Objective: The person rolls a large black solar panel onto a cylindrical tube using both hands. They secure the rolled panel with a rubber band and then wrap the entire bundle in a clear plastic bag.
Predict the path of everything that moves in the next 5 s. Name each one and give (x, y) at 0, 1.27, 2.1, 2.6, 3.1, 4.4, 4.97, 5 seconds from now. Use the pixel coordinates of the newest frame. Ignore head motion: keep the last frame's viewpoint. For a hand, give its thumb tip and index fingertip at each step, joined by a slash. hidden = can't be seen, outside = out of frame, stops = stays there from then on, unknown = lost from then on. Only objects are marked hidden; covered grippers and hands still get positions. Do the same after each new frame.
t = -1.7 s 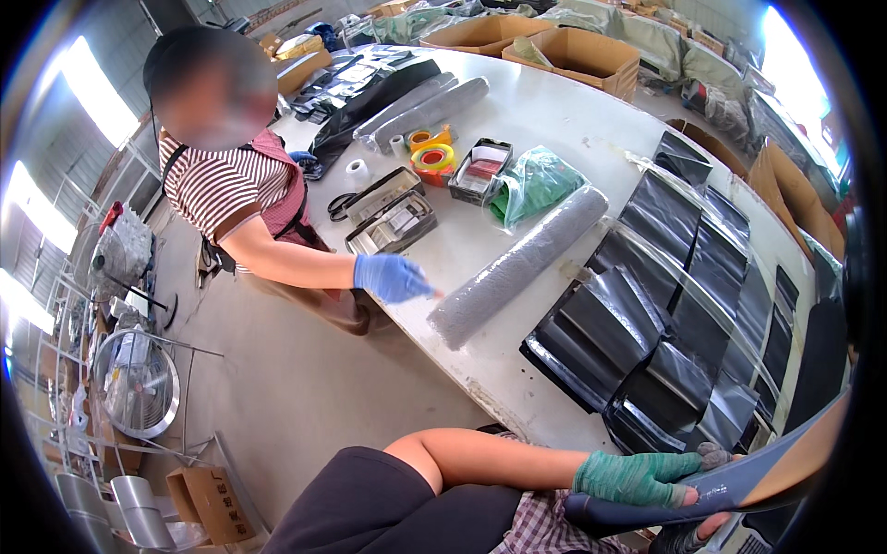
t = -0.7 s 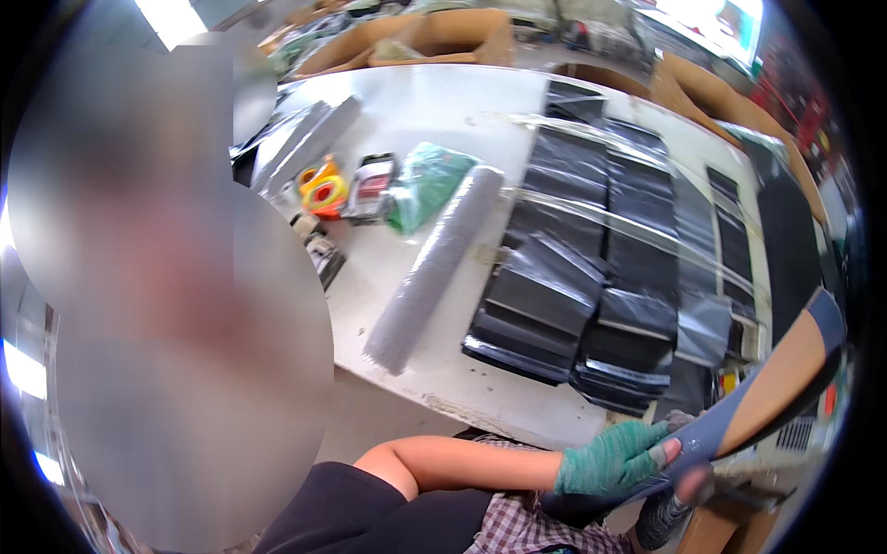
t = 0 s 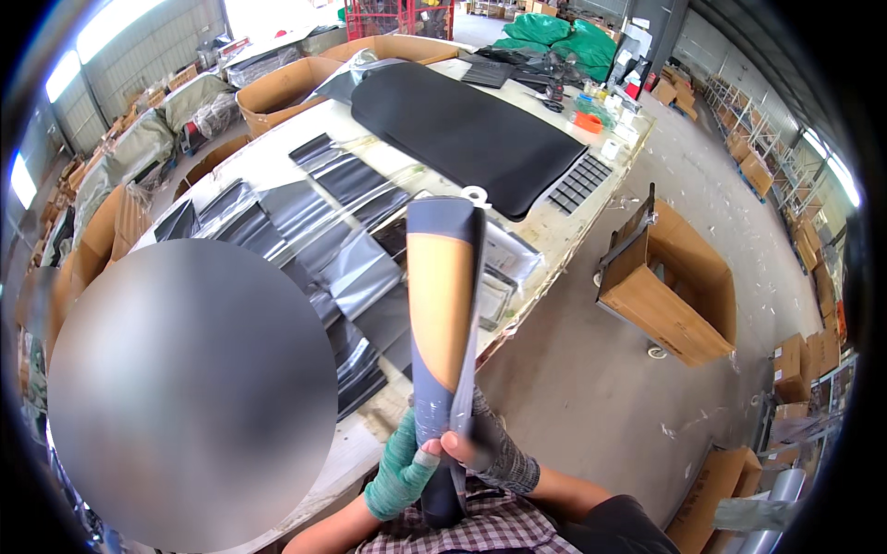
small blue and orange mat with black backing: (443, 353) (651, 149) (564, 121) (557, 164) (535, 178) (523, 163) (537, 158) (537, 158)
strip of clear plastic film: (438, 413) (646, 163) (561, 130) (554, 166) (579, 160) hidden hidden hidden
left hand: (430, 441)/(436, 414) (641, 181)/(634, 181) (564, 148)/(558, 131) (556, 165)/(554, 162) (582, 171)/(583, 172) (614, 471)/(609, 479) (561, 205)/(547, 170) (556, 201)/(546, 167)
right hand: (432, 455)/(432, 391) (668, 143)/(636, 145) (568, 112)/(555, 119) (554, 158)/(548, 169) (526, 164)/(508, 149) (526, 151)/(517, 165) (545, 169)/(538, 174) (552, 169)/(546, 175)

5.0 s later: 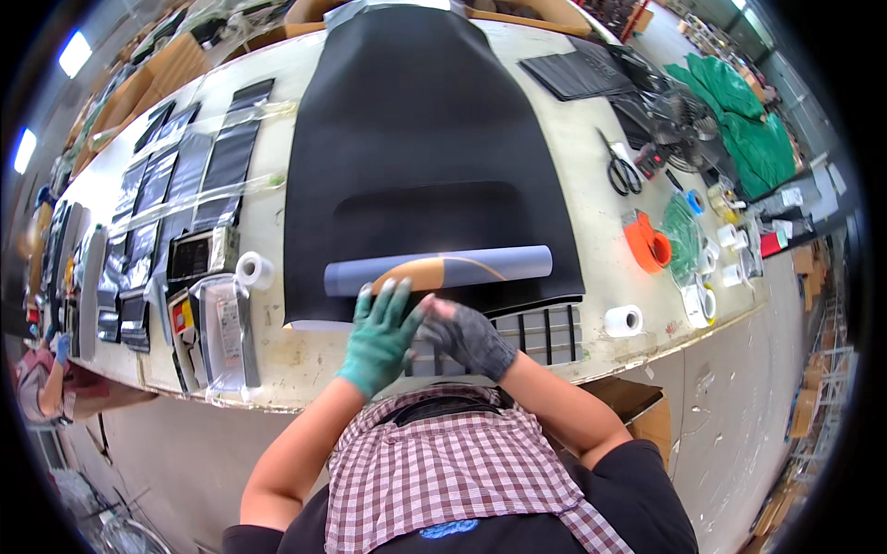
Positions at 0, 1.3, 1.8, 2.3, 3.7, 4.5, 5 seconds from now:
gray slatted grid panel: (510, 337) (470, 258) hidden hidden (436, 190) (437, 201) (432, 195)
large blue and orange mat with black backing: (424, 145) (419, 117) (357, 139) (408, 149) (408, 48) stops
left hand: (406, 348)/(422, 297) (392, 166)/(396, 141) (406, 256)/(414, 249) (471, 323)/(467, 301) (341, 230)/(324, 249) (357, 221)/(338, 236) (350, 218)/(353, 205)
right hand: (441, 304)/(430, 302) (629, 288)/(615, 268) unknown

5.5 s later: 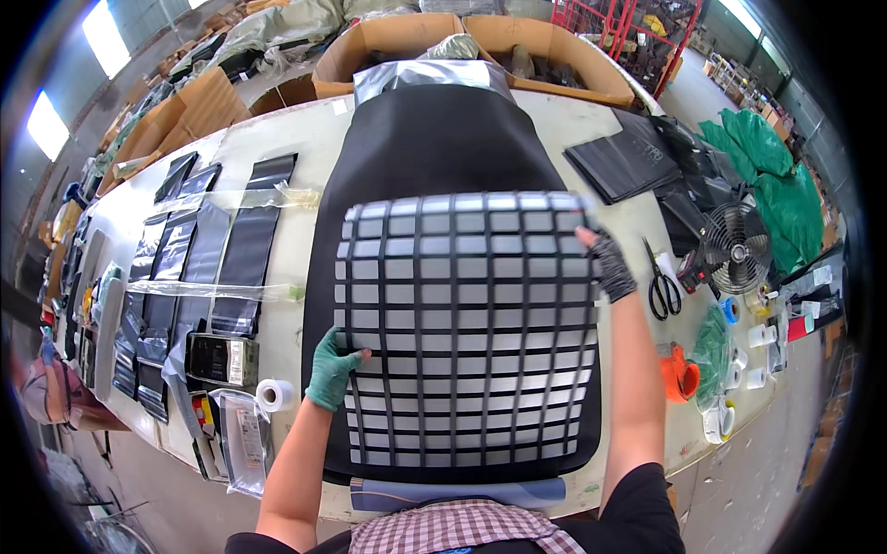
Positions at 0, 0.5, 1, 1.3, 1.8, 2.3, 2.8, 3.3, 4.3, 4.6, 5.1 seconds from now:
small blue and orange mat with black backing: outside outside outside (455, 516) outside (464, 522) (452, 503) (442, 473) (455, 406) (457, 408) (454, 435)
gray slatted grid panel: (463, 325) (459, 222) (456, 236) (456, 236) (456, 236) (456, 236) (456, 236) (456, 236) (451, 226) (454, 232) (450, 237)
large blue and orange mat with black backing: (441, 155) (441, 155) (441, 155) (441, 155) (441, 155) (328, 299) (317, 373) stops
left hand: (370, 350)/(360, 331) (380, 283)/(364, 236) (390, 474)/(378, 449) (409, 518)/(412, 497) (406, 497)/(406, 495) (356, 453)/(358, 440) (386, 469)/(388, 463) (397, 490)/(401, 482) (363, 332)/(352, 335) (346, 338)/(334, 328) (412, 476)/(415, 467)
right hand: (581, 230)/(575, 229) (585, 177)/(597, 167) (541, 452)/(555, 428) (497, 517)/(497, 489) (507, 486)/(515, 484) (555, 408)/(550, 412) (480, 494)/(474, 475) (576, 430)/(569, 438) (566, 330)/(574, 335) (551, 343)/(559, 352) (517, 462)/(520, 447)

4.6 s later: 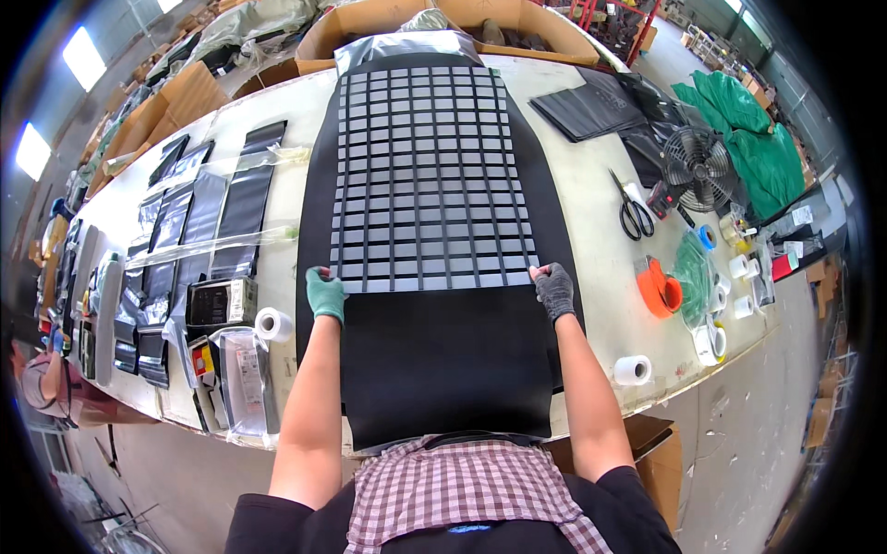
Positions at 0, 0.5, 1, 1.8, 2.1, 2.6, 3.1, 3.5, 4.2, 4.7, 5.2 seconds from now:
small blue and orange mat with black backing: (446, 330) (444, 344) (441, 348) (442, 355) (442, 355) (441, 354) (437, 361) (441, 366) (448, 328) (438, 296) (447, 296)
left hand: (336, 278)/(325, 269) (408, 395)/(409, 381) (404, 435)/(404, 419) (439, 441)/(444, 426) (407, 435)/(404, 429) (406, 424)/(402, 412) (411, 396)/(403, 395) (429, 389)/(420, 381) (442, 325)/(435, 313) (438, 294)/(432, 278) (438, 312)/(432, 294)
right hand: (530, 267)/(539, 276) (510, 374)/(510, 355) (500, 428)/(501, 424) (483, 443)/(484, 422) (486, 419)/(491, 412) (482, 426)/(487, 409) (479, 392)/(486, 380) (466, 383)/(474, 366) (459, 341)/(465, 321) (445, 289)/(455, 279) (475, 315)/(481, 281)

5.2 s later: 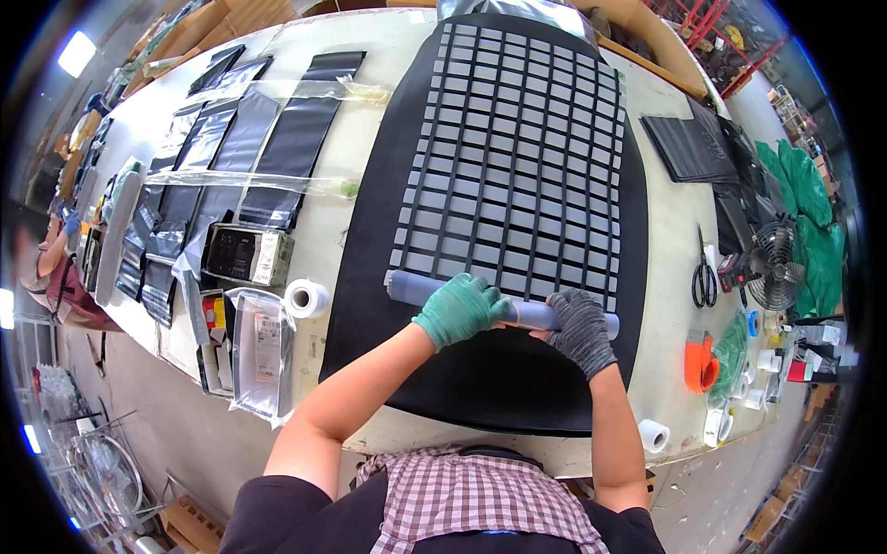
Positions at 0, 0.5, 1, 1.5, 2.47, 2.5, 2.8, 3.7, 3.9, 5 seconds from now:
small blue and orange mat with black backing: (513, 310) (511, 305) (514, 281) (520, 234) (483, 398) (486, 394) (496, 369) hidden hidden hidden
gray slatted grid panel: (516, 159) (519, 157) (517, 154) (518, 138) (501, 275) (503, 273) (501, 261) (503, 212) (504, 210) (487, 324)
large blue and orange mat with black backing: (485, 367) (485, 367) (485, 367) (485, 367) (485, 367) (485, 367) (485, 367) (485, 367) (485, 367) (501, 214)
left hand: (499, 325)/(499, 304) (499, 319)/(493, 298) (512, 279)/(508, 261) (523, 222)/(504, 214) (447, 406)/(453, 381) (444, 406)/(452, 378) (498, 369)/(479, 352) (516, 231)/(507, 221) (524, 191)/(513, 188) (444, 428)/(457, 405)
right hand: (534, 337)/(551, 303) (517, 330)/(552, 294) (525, 286)/(540, 281) (523, 249)/(538, 220) (498, 421)/(511, 383) (498, 421)/(511, 381) (499, 391)/(513, 363) (519, 217)/(527, 218) (526, 248)/(530, 195) (512, 399)/(516, 357)

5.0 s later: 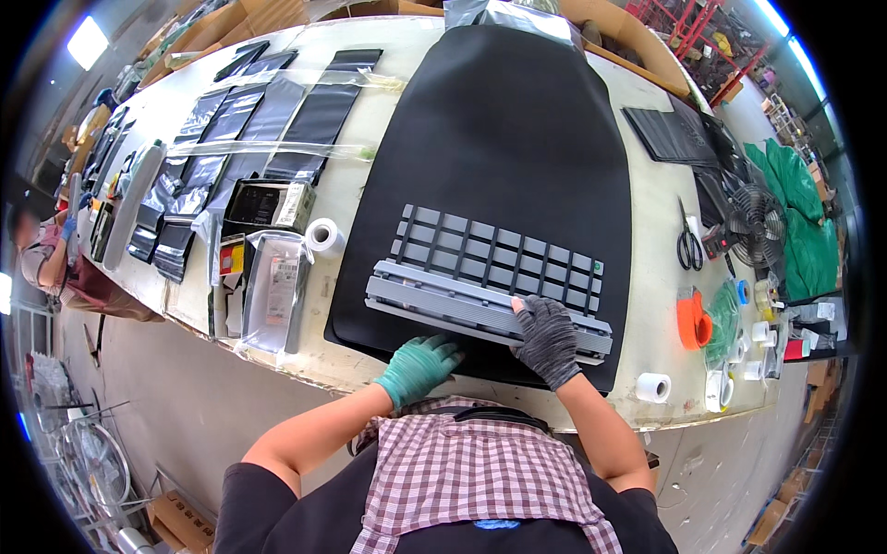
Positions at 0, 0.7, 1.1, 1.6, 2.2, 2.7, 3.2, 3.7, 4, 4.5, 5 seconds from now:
gray slatted grid panel: (488, 288) (492, 300) (500, 282) (512, 240) hidden hidden hidden hidden hidden hidden hidden
large blue and orange mat with black backing: (499, 173) (507, 194) (516, 197) (515, 206) (507, 217) (510, 205) (518, 160) (516, 140) (540, 143) (503, 343) (516, 273)
left hand: (449, 378)/(461, 354) (429, 367)/(436, 349) (445, 307)/(443, 300) (466, 240)/(461, 237) (449, 258)/(465, 219) (501, 196)/(495, 175) (518, 142)/(513, 127) (467, 138)/(490, 100) (480, 139)/(515, 95) (436, 365)/(466, 320) (509, 225)/(498, 226)
right hand: (515, 346)/(516, 299) (510, 348)/(514, 300) (526, 334)/(524, 286) (529, 308)/(530, 270) (544, 282)/(530, 235) (524, 224)/(525, 184) (532, 163)/(532, 123) (553, 162)/(537, 116) (593, 166)/(580, 116) (543, 362)/(530, 327) (538, 308)/(548, 251)

